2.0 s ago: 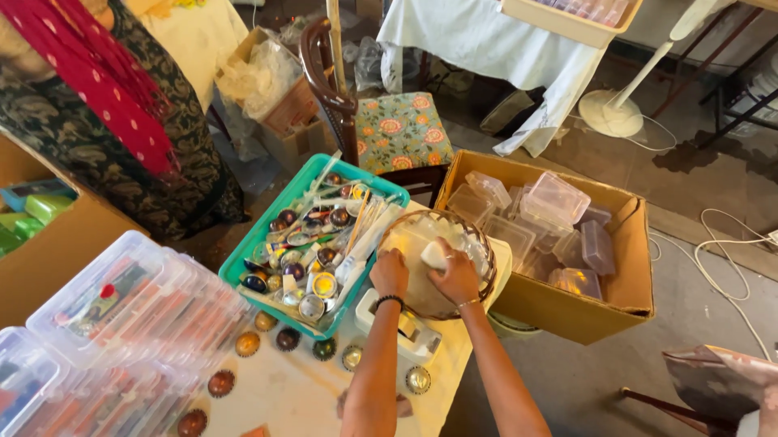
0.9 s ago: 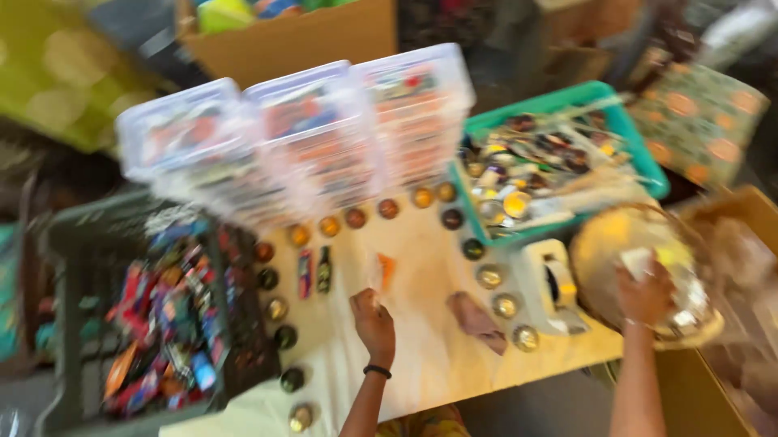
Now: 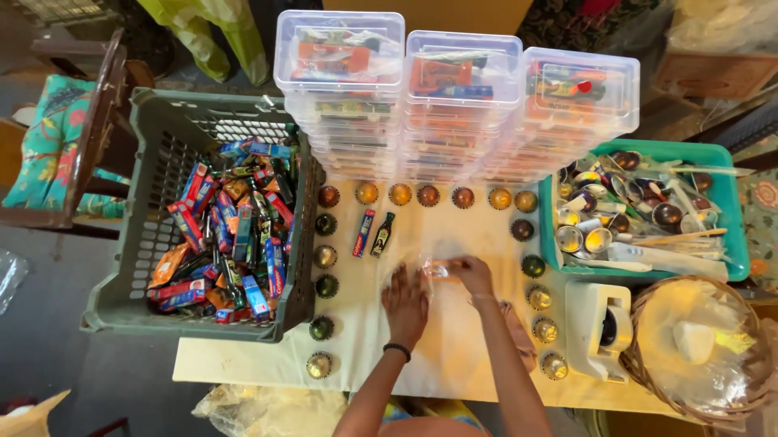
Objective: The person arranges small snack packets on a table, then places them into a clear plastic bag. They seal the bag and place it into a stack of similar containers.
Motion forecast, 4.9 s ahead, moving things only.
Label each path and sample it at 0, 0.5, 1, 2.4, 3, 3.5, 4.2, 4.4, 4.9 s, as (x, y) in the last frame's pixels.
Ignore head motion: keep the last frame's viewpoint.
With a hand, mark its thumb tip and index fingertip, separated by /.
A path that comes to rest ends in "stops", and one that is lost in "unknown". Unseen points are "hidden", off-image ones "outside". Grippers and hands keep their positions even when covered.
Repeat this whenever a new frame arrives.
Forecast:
clear plastic bag: (419, 261) (433, 279) (439, 281) (431, 272) (414, 280) (408, 277) (418, 292) (409, 291) (409, 291)
orange snack packet: (438, 268) (475, 334) (470, 334) (451, 314) (420, 280) (415, 289) (409, 299) (389, 295) (389, 295)
red and blue snack packet: (363, 232) (363, 232) (363, 232) (363, 232) (363, 232) (363, 232) (363, 232) (360, 223) (444, 298)
left hand: (424, 292)/(417, 266) (437, 308)/(427, 287) (439, 308)/(433, 287) (425, 293)/(427, 295) (438, 312)/(441, 297) (434, 324)/(438, 314) (398, 281)/(401, 269) (370, 248)/(365, 236) (424, 315)/(438, 308)
right hand: (449, 267)/(452, 260) (479, 344)/(484, 333) (478, 338)/(482, 334) (458, 317)/(461, 314) (442, 300)/(440, 295) (441, 295)/(439, 289) (446, 312)/(442, 287) (479, 330)/(486, 307) (482, 318)/(477, 298)

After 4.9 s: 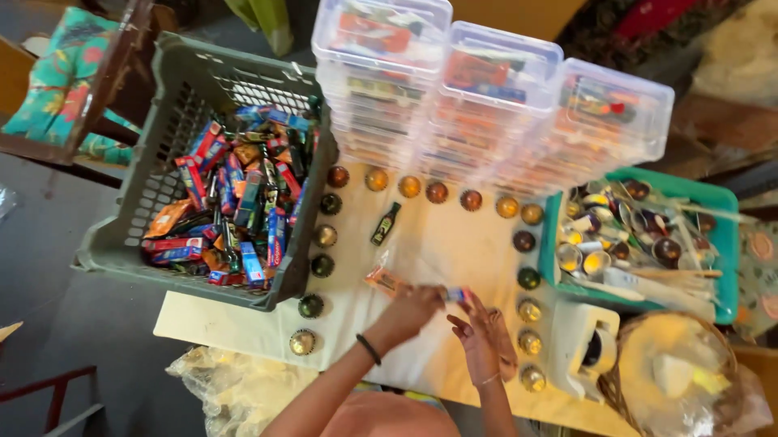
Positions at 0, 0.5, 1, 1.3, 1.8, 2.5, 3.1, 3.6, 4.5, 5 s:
clear plastic bag: (407, 277) (404, 287) (403, 299) (399, 295) (400, 322) (400, 322) (403, 307) (416, 315) (420, 304) (423, 310)
orange snack packet: (387, 282) (380, 282) (391, 282) (388, 282) (381, 286) (393, 287) (404, 289) (405, 300) (404, 288) (406, 293)
red and blue snack packet: (445, 294) (449, 304) (413, 300) (399, 313) (387, 335) (387, 335) (411, 319) (424, 316) (420, 310) (424, 320)
dark bottle-shaped snack packet: (385, 225) (385, 225) (385, 225) (385, 225) (370, 223) (435, 277) (434, 349) (434, 352) (435, 334) (444, 318)
left hand: (421, 308)/(435, 302) (386, 309)/(397, 299) (382, 282)/(374, 261) (376, 290)/(374, 263) (365, 255)/(366, 238) (416, 280)/(426, 270) (390, 298)/(383, 300) (398, 343)/(397, 342) (416, 317)/(438, 299) (407, 340)/(419, 310)
right hand: (477, 318)/(473, 297) (466, 316)/(474, 306) (440, 290)/(443, 285) (430, 285)/(435, 278) (445, 315)/(444, 301) (454, 321)/(467, 296) (458, 357)/(456, 350) (445, 372)/(444, 366) (447, 356)/(447, 351) (451, 339)/(451, 337)

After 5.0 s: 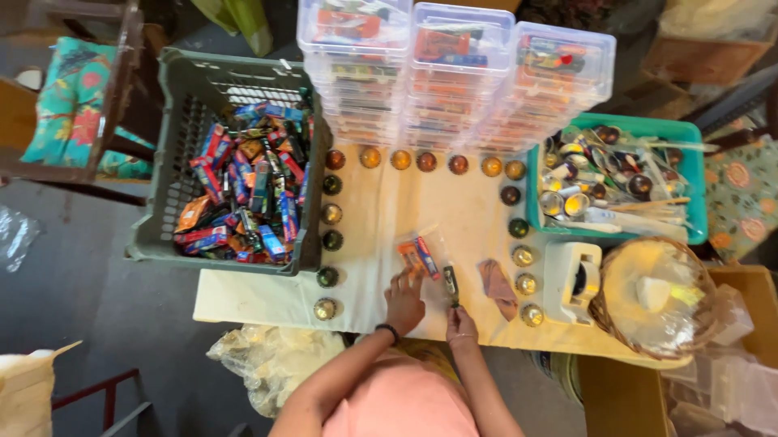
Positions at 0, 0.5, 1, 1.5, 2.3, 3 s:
clear plastic bag: (427, 260) (424, 270) (417, 265) (417, 245) (440, 230) (466, 247)
orange snack packet: (411, 257) (410, 261) (400, 256) (407, 233) (414, 224) (426, 236)
red and blue snack packet: (427, 257) (418, 262) (417, 258) (422, 233) (459, 223) (494, 248)
dark bottle-shaped snack packet: (451, 285) (434, 249) (426, 248) (434, 235) (442, 227) (456, 241)
left hand: (417, 302)/(425, 272) (413, 303)/(413, 298) (402, 279)/(400, 277) (403, 268)/(403, 271) (413, 248)/(411, 247) (413, 257)/(417, 256)
right hand: (460, 304)/(460, 303) (469, 290)/(468, 290) (438, 278)/(440, 274) (439, 274)/(440, 273) (447, 253)/(447, 248) (479, 297)/(473, 278)

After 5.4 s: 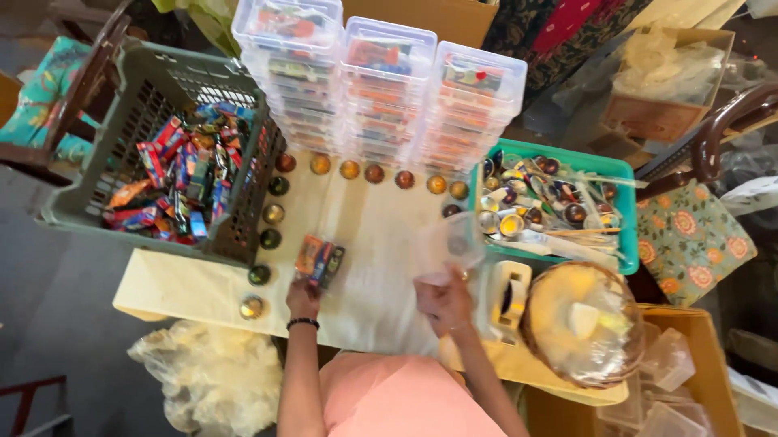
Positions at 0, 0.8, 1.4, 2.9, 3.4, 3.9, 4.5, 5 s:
clear plastic bag: (317, 265) (320, 296) (347, 249) (337, 229) (342, 235) (373, 117) (375, 46) (382, 43)
orange snack packet: (308, 255) (332, 290) (357, 241) (347, 221) (350, 227) (383, 109) (385, 35) (388, 32)
red and blue snack packet: (320, 262) (306, 292) (334, 242) (326, 220) (331, 229) (324, 99) (333, 22) (337, 19)
dark bottle-shaped snack packet: (332, 266) (294, 297) (325, 248) (323, 229) (327, 237) (329, 167) (333, 32) (337, 29)
clear plastic lidded container: (449, 246) (346, 224) (353, 208) (336, 224) (342, 231) (365, 109) (366, 37) (371, 34)
left hand: (301, 273)/(299, 269) (309, 277)/(319, 267) (335, 229)/(336, 234) (311, 246)/(318, 228) (315, 242)/(324, 230) (314, 277)/(321, 260) (315, 276)/(321, 260) outside
right hand: (453, 273)/(447, 265) (369, 259)/(352, 211) (380, 209)/(373, 209) (328, 266)/(342, 225) (338, 258)/(345, 229) (386, 157)/(373, 99) (388, 83)/(374, 30) outside

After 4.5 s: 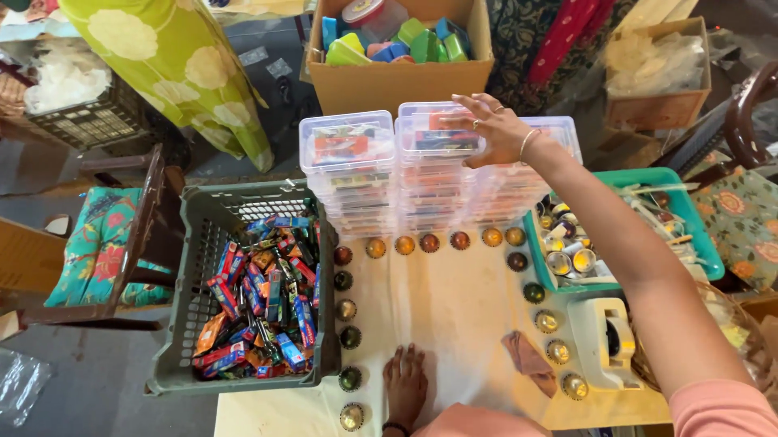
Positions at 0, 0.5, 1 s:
left hand: (421, 369)/(421, 350) (323, 59)/(291, 17) (359, 103)/(343, 89)
right hand: (467, 165)/(445, 122) (475, 23)/(472, 1) (409, 102)/(441, 63)

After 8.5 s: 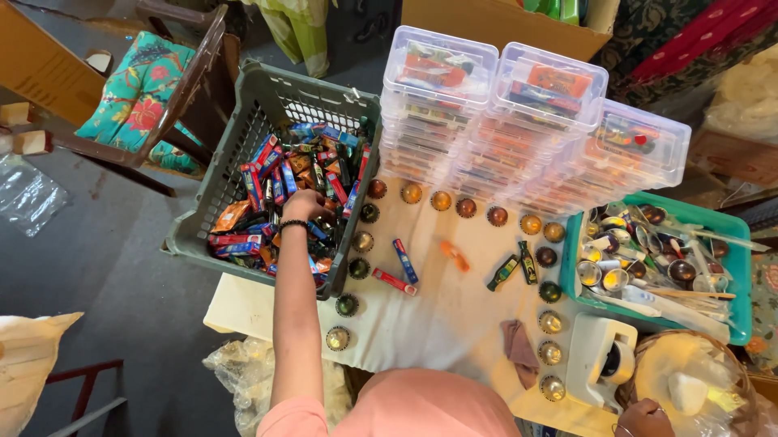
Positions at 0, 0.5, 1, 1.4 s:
orange snack packet: (453, 255) (474, 263) stops
orange snack packet: hidden (309, 167) (506, 229) (515, 221)
left hand: (332, 216)/(323, 203) (296, 156)/(302, 156) (317, 157)/(321, 159) (367, 203)/(373, 191)

